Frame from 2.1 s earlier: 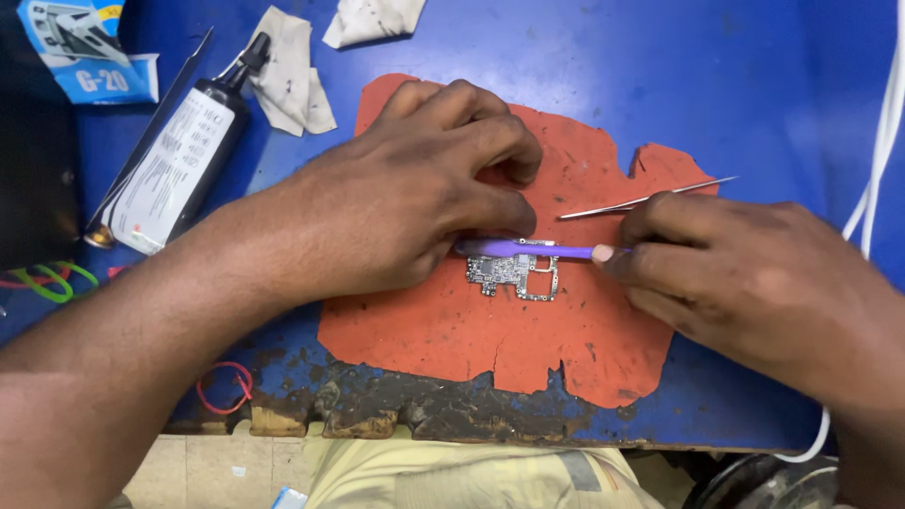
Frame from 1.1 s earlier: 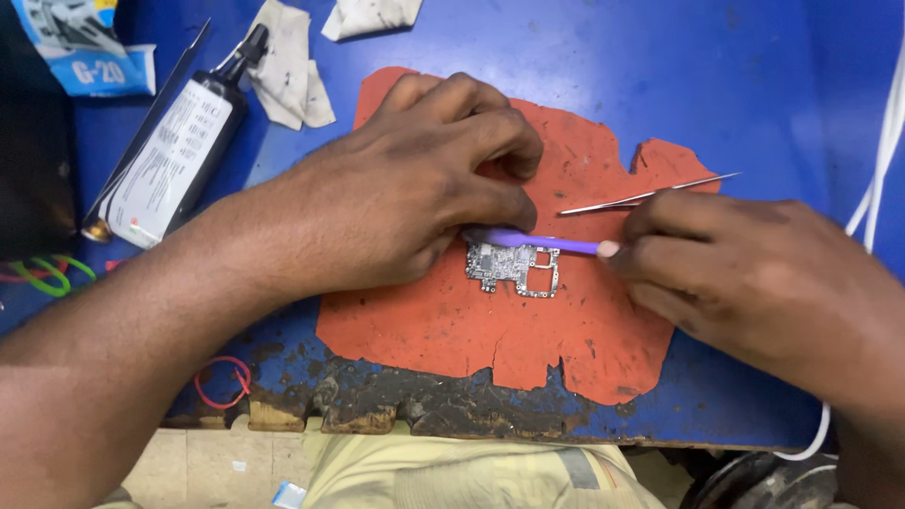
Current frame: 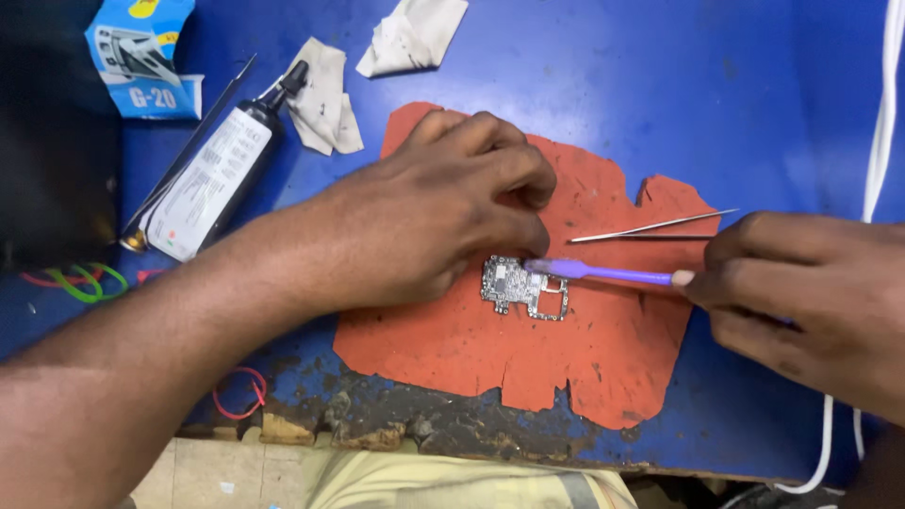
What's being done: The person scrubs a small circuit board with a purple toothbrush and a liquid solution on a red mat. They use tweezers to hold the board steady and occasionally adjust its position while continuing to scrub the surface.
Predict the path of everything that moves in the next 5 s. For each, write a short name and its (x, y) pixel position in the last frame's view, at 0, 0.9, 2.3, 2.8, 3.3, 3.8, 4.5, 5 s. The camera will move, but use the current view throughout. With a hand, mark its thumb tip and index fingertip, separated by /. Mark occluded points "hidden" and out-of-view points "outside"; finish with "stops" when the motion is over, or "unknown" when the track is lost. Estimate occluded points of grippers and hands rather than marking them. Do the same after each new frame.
purple toothbrush: (656, 279) (569, 207) (463, 204) (467, 201) (453, 183) (451, 180) (462, 176) (461, 188)
metal tweezers: (652, 230) hidden (667, 217) (675, 206) (675, 207) (685, 201) stops
left hand: (490, 250)/(532, 250) (578, 262)/(616, 245) (485, 219)/(485, 207) (492, 211)/(484, 210) (484, 213)/(479, 208) (485, 206)/(480, 203) (495, 212)/(485, 206) (480, 216)/(482, 206)
right hand: (702, 300)/(686, 276) (638, 290)/(648, 262) (646, 220)/(617, 208) (656, 211)/(632, 198) (634, 225)/(620, 204) (585, 329)/(574, 254) stops

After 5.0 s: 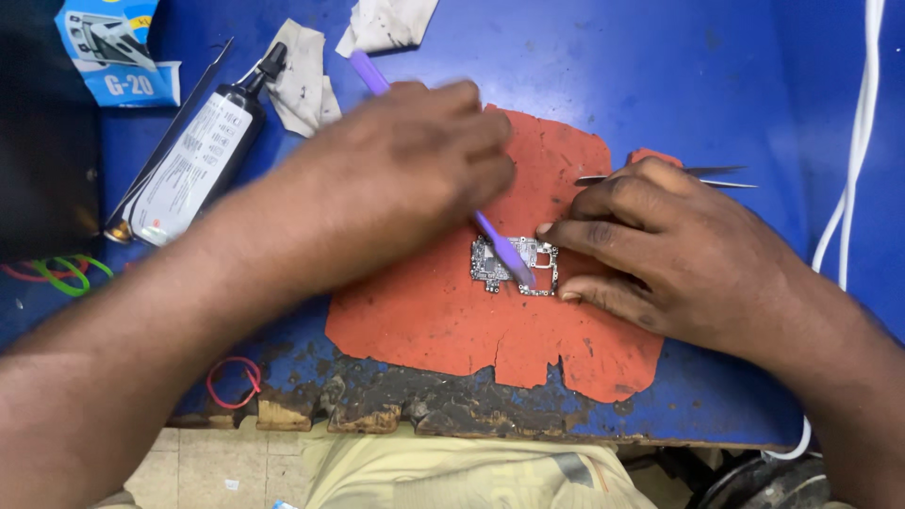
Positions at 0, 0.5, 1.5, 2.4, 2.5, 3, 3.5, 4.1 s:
purple toothbrush: (444, 171) (447, 179) (450, 196) (440, 187) (424, 158) (434, 183) (437, 173) (442, 172)

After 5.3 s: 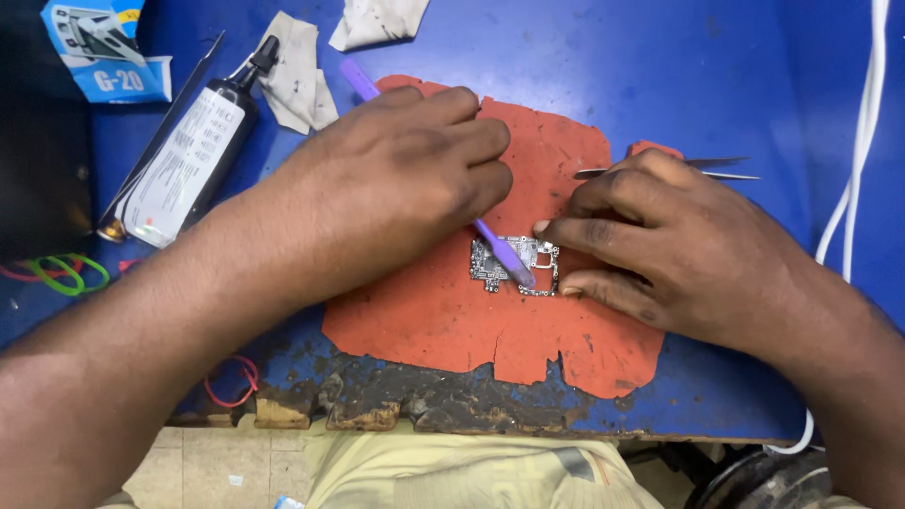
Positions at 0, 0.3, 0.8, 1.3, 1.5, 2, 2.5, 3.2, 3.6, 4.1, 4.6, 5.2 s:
purple toothbrush: (440, 175) (454, 186) (428, 147) (454, 184) (433, 146) (455, 198) (440, 177) (424, 171) (425, 168) (423, 166) (445, 186) (434, 167)
left hand: (459, 191)/(459, 187) (467, 199)/(468, 194) (459, 185)/(454, 180) (467, 202)/(470, 196) (460, 190)/(455, 183) (468, 220)/(471, 211) (453, 202)/(453, 196) (448, 202)/(449, 197) (446, 209)/(450, 202) (450, 205)/(453, 198) (459, 207)/(460, 203) (457, 202)/(460, 194)
right hand: (574, 296)/(552, 231) (576, 296)/(558, 236) (568, 314)/(555, 238) (567, 310)/(553, 235) stops

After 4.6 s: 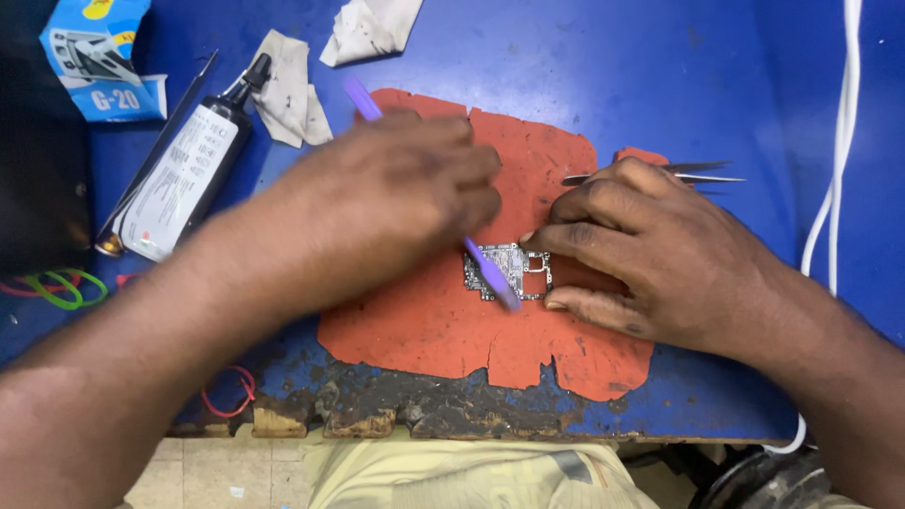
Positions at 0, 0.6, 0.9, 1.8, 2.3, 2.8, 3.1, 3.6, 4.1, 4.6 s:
purple toothbrush: (433, 195) (421, 177) (413, 161) (427, 162) (448, 196) (431, 173) (436, 175) (425, 157) (448, 198) (427, 164)
left hand: (447, 216)/(447, 211) (445, 211)/(448, 203) (447, 201)/(441, 198) (461, 203)/(453, 197) (462, 221)/(462, 209) (454, 204)/(453, 199) (455, 208)/(460, 199) (457, 209)/(455, 199) (469, 221)/(465, 214) (459, 210)/(457, 200)

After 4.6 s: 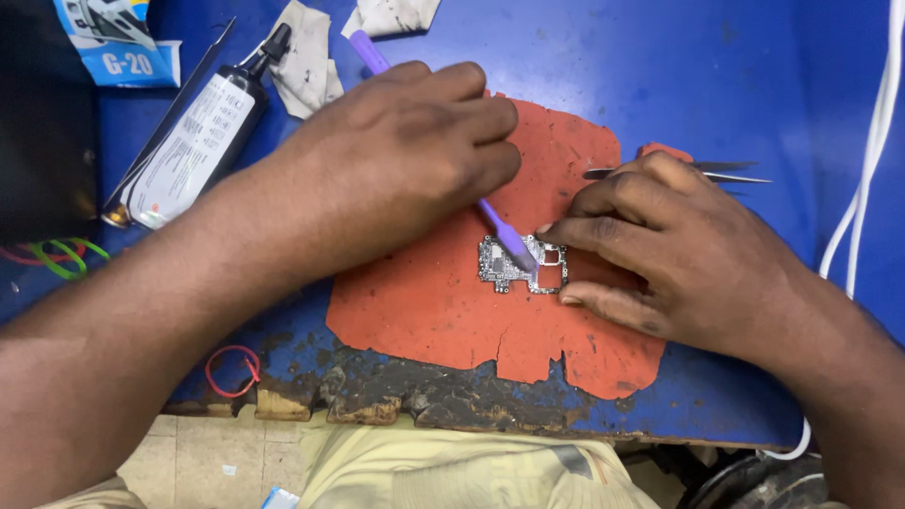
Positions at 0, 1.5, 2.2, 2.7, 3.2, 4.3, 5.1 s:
purple toothbrush: (445, 154) (419, 150) (443, 184) (421, 147) (425, 156) (452, 192) (436, 148)
left hand: (476, 203)/(474, 192) (453, 208)/(453, 200) (450, 202)/(455, 195) (446, 192)/(447, 189) (452, 200)/(453, 195) (459, 208)/(462, 203) (460, 192)/(460, 187)

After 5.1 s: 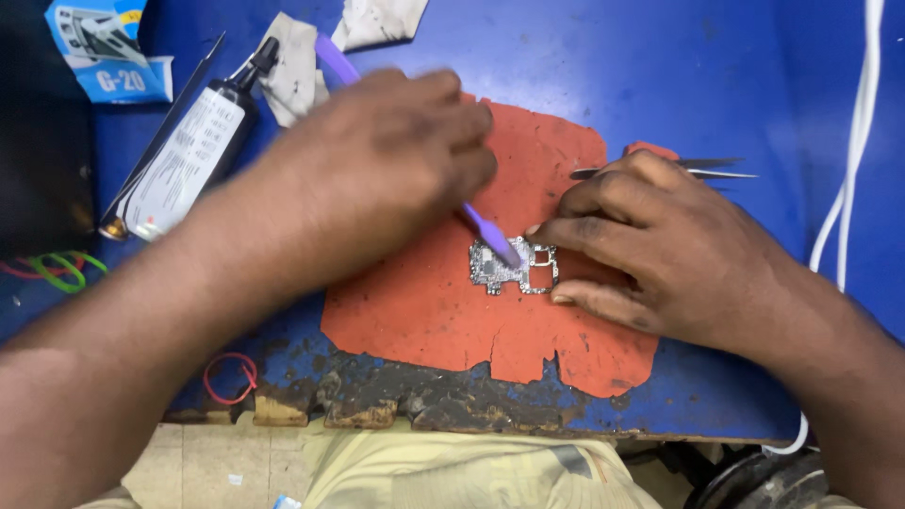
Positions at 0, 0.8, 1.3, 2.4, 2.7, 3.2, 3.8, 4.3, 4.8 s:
purple toothbrush: (421, 154) (423, 147) (442, 182) (429, 168) (419, 159) (426, 176) (446, 188) (439, 186) (400, 142)
left hand: (447, 196)/(447, 191) (456, 193)/(452, 184) (462, 208)/(461, 196) (451, 208)/(454, 201) (448, 207)/(447, 200) (450, 211)/(448, 204) (465, 213)/(465, 205) (461, 220)/(461, 209) (442, 199)/(434, 193)

